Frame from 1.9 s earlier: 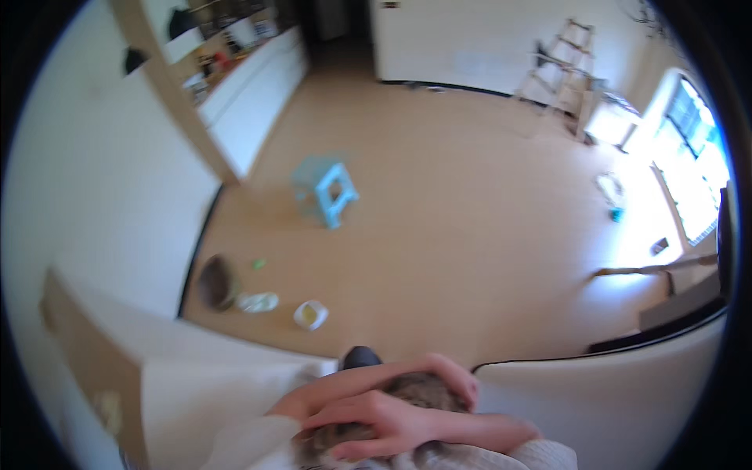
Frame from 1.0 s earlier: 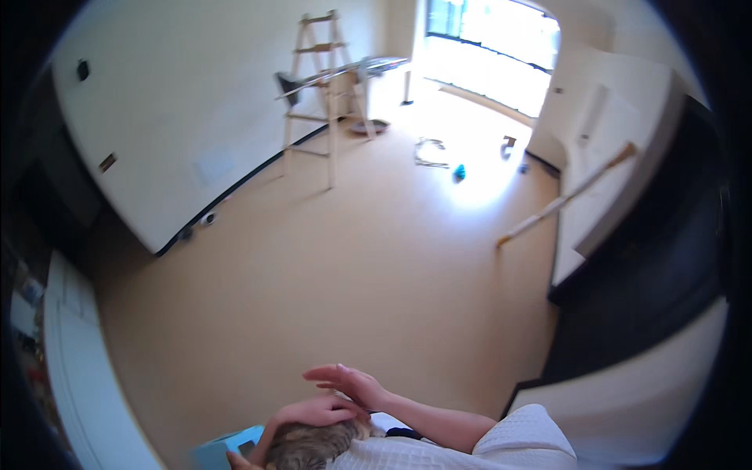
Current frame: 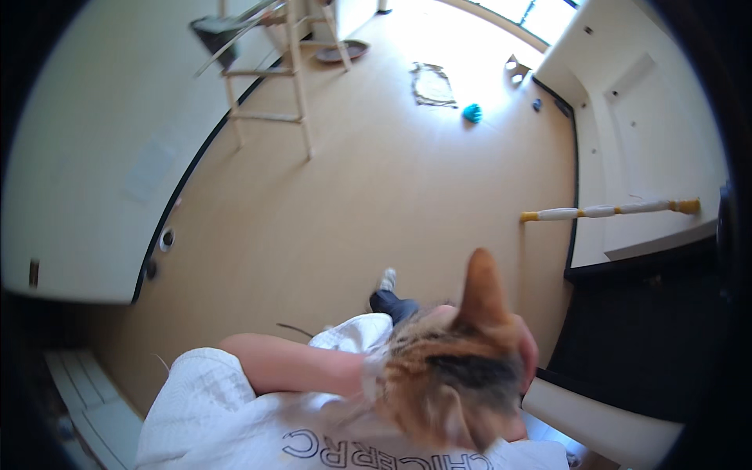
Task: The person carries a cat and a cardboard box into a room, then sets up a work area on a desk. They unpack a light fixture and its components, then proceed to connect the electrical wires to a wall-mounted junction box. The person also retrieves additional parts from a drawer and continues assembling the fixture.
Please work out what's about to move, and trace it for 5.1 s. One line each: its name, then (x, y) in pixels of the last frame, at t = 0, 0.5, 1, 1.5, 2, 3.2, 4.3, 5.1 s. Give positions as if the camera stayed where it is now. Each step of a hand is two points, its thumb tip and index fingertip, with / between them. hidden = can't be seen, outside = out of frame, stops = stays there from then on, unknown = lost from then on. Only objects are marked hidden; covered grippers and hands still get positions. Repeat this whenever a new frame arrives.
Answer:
tabby cat: (452, 376) (527, 101) (535, 29) (572, 29) (576, 17) outside outside outside
small wooden stool: (516, 69) (516, 69) (516, 69) (516, 69) (516, 69) (501, 63) outside (572, 21)
left hand: (494, 421)/(523, 377) (566, 13)/(580, 20) outside (584, 26)/(585, 31) (568, 10)/(577, 17) outside/(530, 1) outside (562, 9)/(549, 2)
right hand: (462, 350)/(435, 337) (475, 161)/(452, 161) (525, 56)/(513, 59) (566, 25)/(560, 27) (554, 7)/(550, 9) (513, 55)/(517, 61) outside (570, 6)/(572, 4)

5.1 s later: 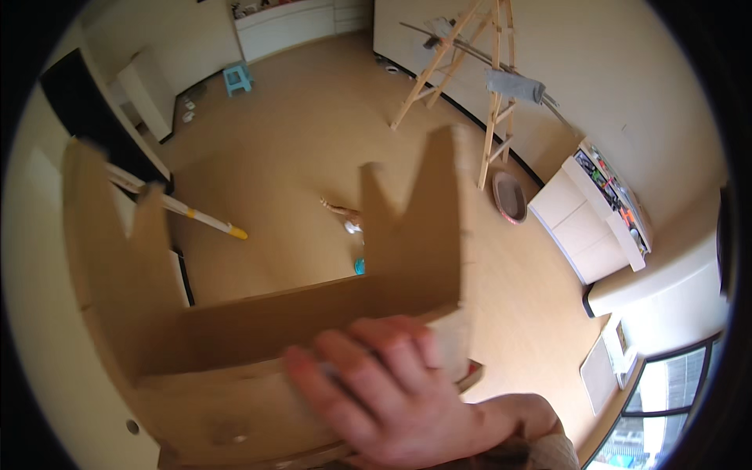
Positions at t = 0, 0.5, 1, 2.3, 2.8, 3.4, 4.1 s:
tabby cat: (493, 456) (246, 216) (208, 79) (141, 58) (111, 74) (78, 108) (49, 142)
small wooden stool: (276, 335) (203, 140) (233, 101) (183, 78) (126, 99) (100, 131) (94, 152)
left hand: (401, 457)/(471, 457) (202, 211)/(287, 227) (179, 92)/(225, 76) (138, 60)/(148, 46) (111, 72)/(120, 61) (78, 104)/(85, 95) (43, 147)/(47, 140)
right hand: (340, 412)/(309, 345) (211, 170)/(217, 105) (233, 100)/(238, 79) (182, 73)/(182, 66) (129, 89)/(126, 90) (100, 124)/(98, 123) (89, 146)/(95, 139)

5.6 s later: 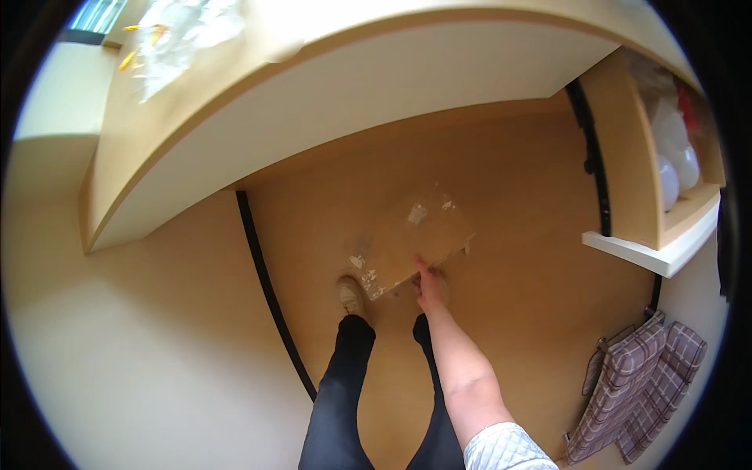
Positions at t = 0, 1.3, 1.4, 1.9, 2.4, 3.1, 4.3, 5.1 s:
small wooden stool: (409, 243) (396, 225) stops
white-fronted wooden drawer: (656, 170) (656, 170) (656, 170) (656, 170) (656, 170) (656, 170) (648, 113) hidden
right hand: (417, 258)/(420, 259) outside outside unknown

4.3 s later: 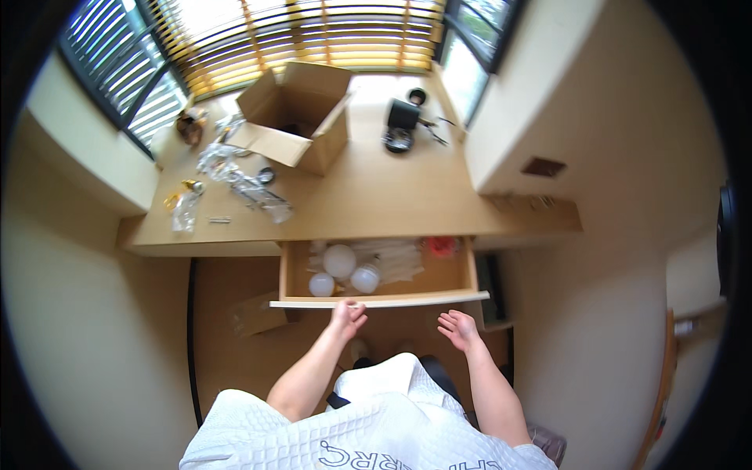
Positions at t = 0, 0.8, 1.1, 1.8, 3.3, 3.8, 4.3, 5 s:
slotted metal mounting bracket: (219, 220) (219, 220) (219, 220) (217, 217) (209, 209) (209, 209) (213, 218) (147, 214)
left hand: (351, 300)/(355, 301) (291, 386)/(296, 384) (284, 393)/(288, 394) (226, 398)/(230, 396) (190, 230)/(193, 230) (211, 236)/(215, 238) (217, 227)/(213, 228) (155, 235)/(148, 242)
right hand: (451, 314)/(448, 311) (435, 237)/(429, 242) (415, 244)/(413, 249) (234, 233)/(233, 214) (256, 211)/(258, 208) (225, 224)/(227, 222) (232, 228)/(233, 225) (174, 214)/(175, 213)

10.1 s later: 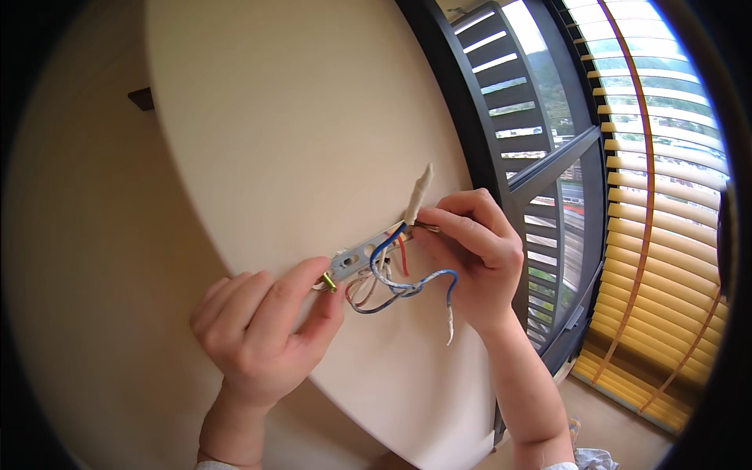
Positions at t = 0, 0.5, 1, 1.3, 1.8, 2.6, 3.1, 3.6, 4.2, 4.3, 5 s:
slotted metal mounting bracket: (368, 251) (363, 251) (365, 257) (369, 256) (374, 257) (379, 261) (378, 260) (381, 261) (382, 265) (382, 266) (383, 272)
left hand: (318, 285)/(314, 268) (314, 286)/(310, 270) (313, 291)/(307, 278) (318, 293)/(312, 279) (325, 291)/(323, 276) (329, 294)/(325, 281) (331, 292)/(325, 280) (333, 295)/(327, 283) (331, 298)/(328, 286) (337, 297)/(330, 285) (352, 298)/(343, 286)
right hand: (419, 235)/(419, 212) (413, 235)/(413, 212) (416, 240)/(415, 215) (419, 238)/(417, 214) (421, 238)/(422, 215) (427, 239)/(431, 220) (423, 242)/(426, 220) (428, 253)/(431, 220) (438, 258)/(437, 220) (463, 259)/(455, 214) (341, 358)/(338, 347)

